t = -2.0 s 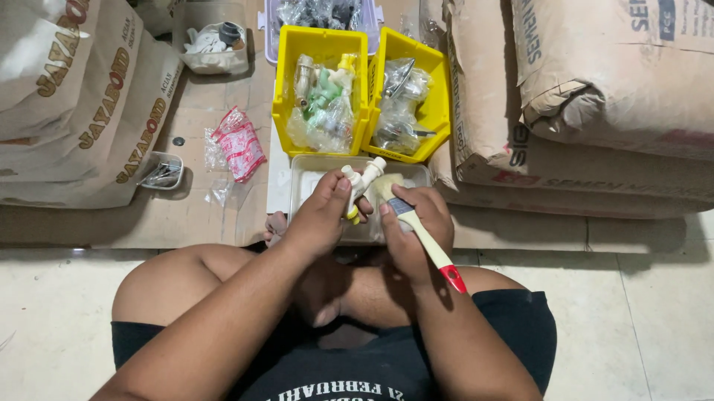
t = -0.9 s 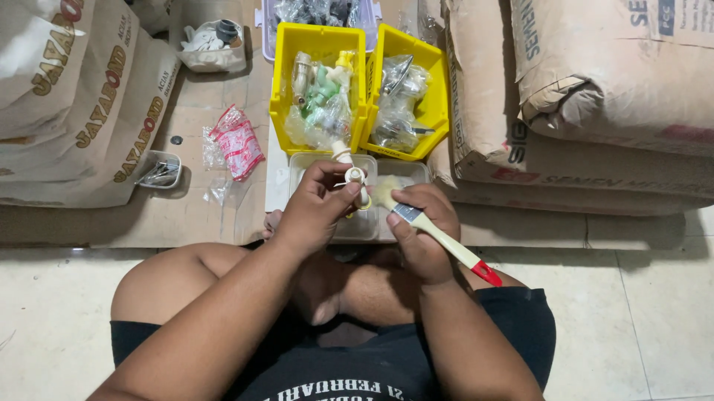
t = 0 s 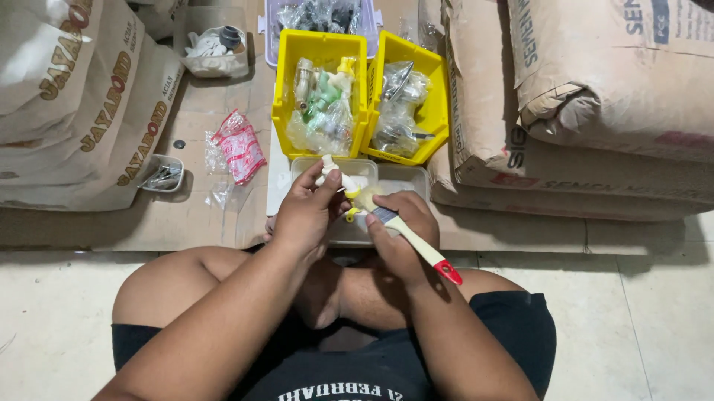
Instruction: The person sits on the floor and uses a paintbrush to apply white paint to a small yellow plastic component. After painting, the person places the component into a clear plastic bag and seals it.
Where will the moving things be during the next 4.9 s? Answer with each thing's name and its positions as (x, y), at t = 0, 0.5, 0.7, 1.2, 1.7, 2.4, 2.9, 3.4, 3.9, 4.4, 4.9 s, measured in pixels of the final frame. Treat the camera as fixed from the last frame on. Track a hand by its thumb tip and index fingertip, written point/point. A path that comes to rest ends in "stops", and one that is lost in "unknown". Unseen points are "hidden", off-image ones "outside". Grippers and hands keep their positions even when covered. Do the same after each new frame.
paintbrush with red-tipped cream handle: (406, 232) (408, 236) (407, 227) (412, 235) (415, 226) (426, 208) (409, 185) (402, 182) (394, 179) stops
white plastic faucet with yellow nozzle: (344, 182) (328, 190) (328, 192) (331, 183) (343, 199) (334, 203) (317, 193) (315, 184) (316, 192) stops
left hand: (336, 172)/(325, 165) (326, 167)/(330, 170) (329, 171)/(331, 161) (333, 171)/(323, 141) (336, 172)/(353, 176) (332, 177)/(339, 184) (316, 193)/(312, 183) (320, 188)/(298, 169) (317, 198)/(319, 181) (309, 202)/(310, 185) (312, 203)/(311, 190)
right hand: (370, 216)/(375, 198) (365, 224)/(368, 204) (367, 218)/(370, 201) (362, 228)/(365, 209) (378, 209)/(385, 195) (389, 190)/(392, 185) (386, 201)/(403, 206) (386, 197)/(411, 189) (343, 215)/(352, 207) (344, 213)/(347, 204) (333, 208)/(330, 195)

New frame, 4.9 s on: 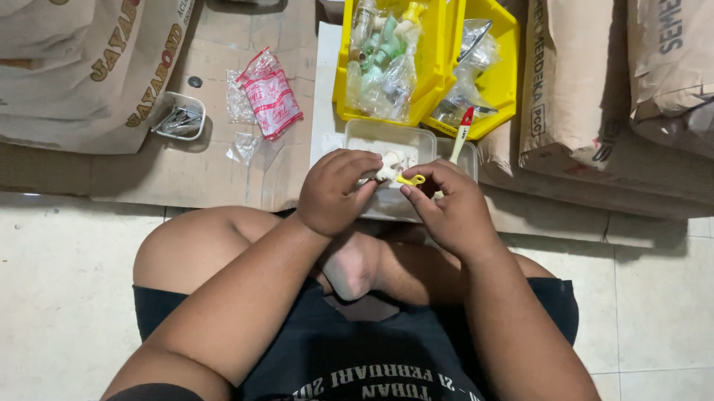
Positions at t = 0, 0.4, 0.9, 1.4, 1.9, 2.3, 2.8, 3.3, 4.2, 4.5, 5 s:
white plastic faucet with yellow nozzle: (386, 170) (388, 173) (388, 177) (385, 169) (387, 167) (383, 164) (382, 163) (380, 163) (368, 149) (364, 148) (368, 144)
small yellow faucet handle: (411, 180) (412, 182) (416, 186) (421, 183) (425, 185) (422, 178) (419, 186) (418, 180) (414, 169) (388, 174) (384, 182)
left hand: (379, 178)/(384, 164) (379, 179)/(384, 169) (381, 180)/(386, 173) (388, 189)/(368, 131) (390, 189)/(377, 135) (385, 184)/(363, 124) (387, 185)/(369, 122) (384, 184)/(368, 124) (362, 161)/(335, 108) (354, 151)/(355, 119) (377, 169)/(386, 143)
right hand: (405, 186)/(404, 172) (407, 187)/(406, 173) (408, 190)/(401, 178) (415, 190)/(412, 172) (419, 194)/(419, 176) (415, 186)/(416, 175) (411, 190)/(418, 166) (411, 187)/(413, 177) (415, 173)/(422, 153) (390, 177)/(391, 157) (382, 117)/(370, 106)

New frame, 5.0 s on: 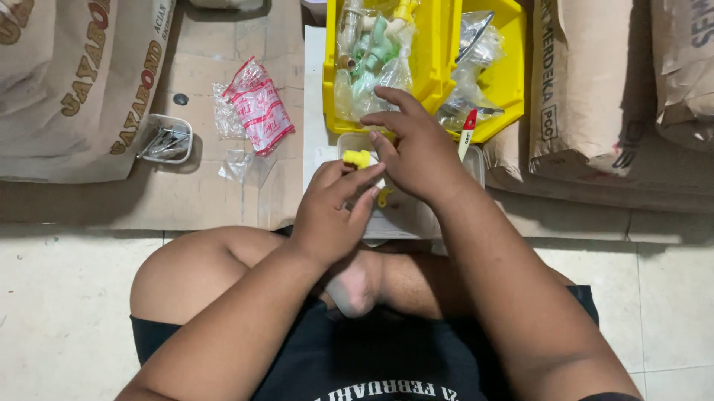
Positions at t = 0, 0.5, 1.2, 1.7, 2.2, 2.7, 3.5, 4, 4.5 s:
white plastic faucet with yellow nozzle: (364, 165) (377, 168) (416, 195) stops
clear plastic bag: (368, 98) (389, 110) (439, 206) (443, 225) (450, 208) (442, 192) (445, 173) (447, 172) (453, 175)
left hand: (375, 191)/(382, 163) (383, 195)/(400, 160) (418, 211)/(392, 165) (408, 207)/(406, 190) (403, 206)/(396, 197) (381, 178)/(373, 175) (402, 191)/(391, 180) (387, 184)/(382, 182) (403, 212)/(400, 191)
right hand: (377, 134)/(364, 123) (418, 130)/(421, 113) (460, 206)/(469, 189) (475, 195)/(476, 181) (502, 178)/(502, 175) (496, 185)/(491, 173) (471, 190)/(472, 186) (477, 191)/(486, 163) (503, 179)/(509, 161)

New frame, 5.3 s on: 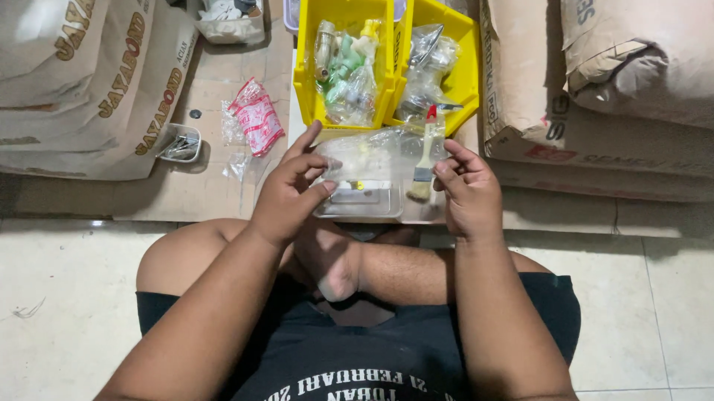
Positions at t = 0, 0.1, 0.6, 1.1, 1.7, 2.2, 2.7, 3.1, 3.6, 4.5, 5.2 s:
clear plastic bag: (385, 156) (382, 160) (388, 184) (392, 175) (391, 177) (390, 168) (387, 163) (377, 162) (396, 159) (370, 149) (393, 166)
left hand: (333, 183)/(332, 168) (326, 169)/(330, 156) (340, 175)/(335, 159) (349, 192)/(341, 153) (351, 197)/(344, 150) (340, 191)/(332, 147) (337, 191)/(325, 147) (337, 189)/(337, 153) (380, 204)/(388, 192) (373, 191)/(378, 190) (381, 199)/(370, 188)
right hand: (438, 164)/(449, 144) (434, 167)/(447, 145) (439, 161)/(433, 157) (453, 156)/(454, 154) (448, 159)/(459, 155) (443, 169)/(459, 150) (443, 164)/(452, 160) (407, 177)/(422, 165) (393, 190)/(396, 181) (405, 182)/(405, 175) (402, 192)/(399, 199)

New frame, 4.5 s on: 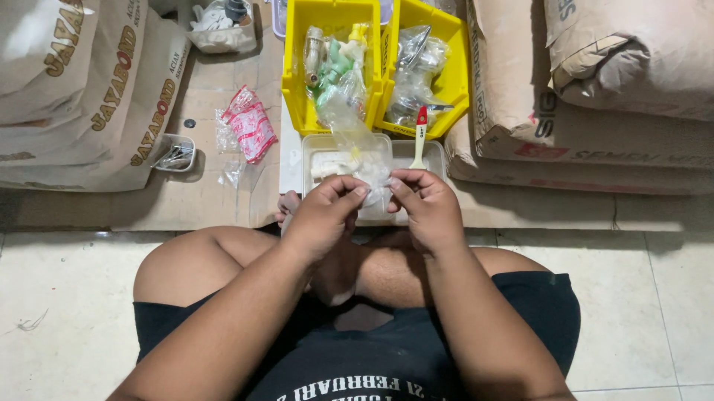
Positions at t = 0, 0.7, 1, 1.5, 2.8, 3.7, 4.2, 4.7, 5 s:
clear plastic bag: (357, 150) (381, 167) (390, 170) (373, 156) (373, 143) (379, 146) (377, 169) (373, 198) (376, 192)
left hand: (361, 192)/(367, 192) (369, 200)/(359, 190) (352, 187)/(348, 173) (350, 189)/(353, 188) (351, 185)/(348, 190) (348, 176)/(346, 165) (362, 180)/(368, 182) (371, 197)/(358, 193) (372, 198)/(362, 190)
right hand: (394, 182)/(394, 175) (391, 193)/(389, 200) (373, 202)/(392, 198) (389, 186)/(401, 191) (396, 183)/(398, 185) (390, 178)/(397, 175) (399, 177)/(399, 174) (402, 183)/(398, 189) (392, 198)/(398, 197)

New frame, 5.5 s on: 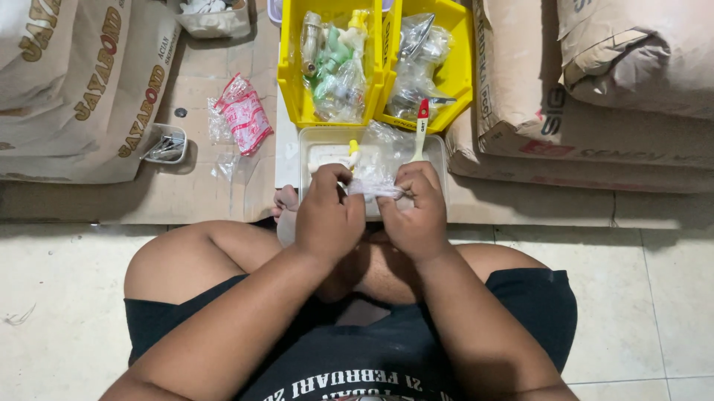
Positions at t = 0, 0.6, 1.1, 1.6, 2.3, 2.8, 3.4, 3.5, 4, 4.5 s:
clear plastic bag: (382, 158) (380, 155) (373, 152) (376, 145) (385, 167) (378, 181) (378, 166) (376, 163) (380, 163) (382, 163)
left hand: (348, 189)/(345, 175) (357, 186)/(350, 193) (357, 188)/(355, 191) (346, 180)/(349, 170) (360, 174)/(374, 179) (358, 169)/(355, 184) (365, 187)/(353, 179) (358, 179)/(351, 173) (361, 184)/(354, 190) (366, 184)/(349, 190)
right hand: (381, 188)/(399, 196) (398, 178)/(409, 195) (387, 180)/(398, 189) (397, 177)/(395, 167) (404, 169)/(404, 157) (402, 178)/(398, 184) (373, 187)/(386, 187) (377, 186)/(388, 188) (396, 174)/(409, 184) (401, 168)/(414, 187)

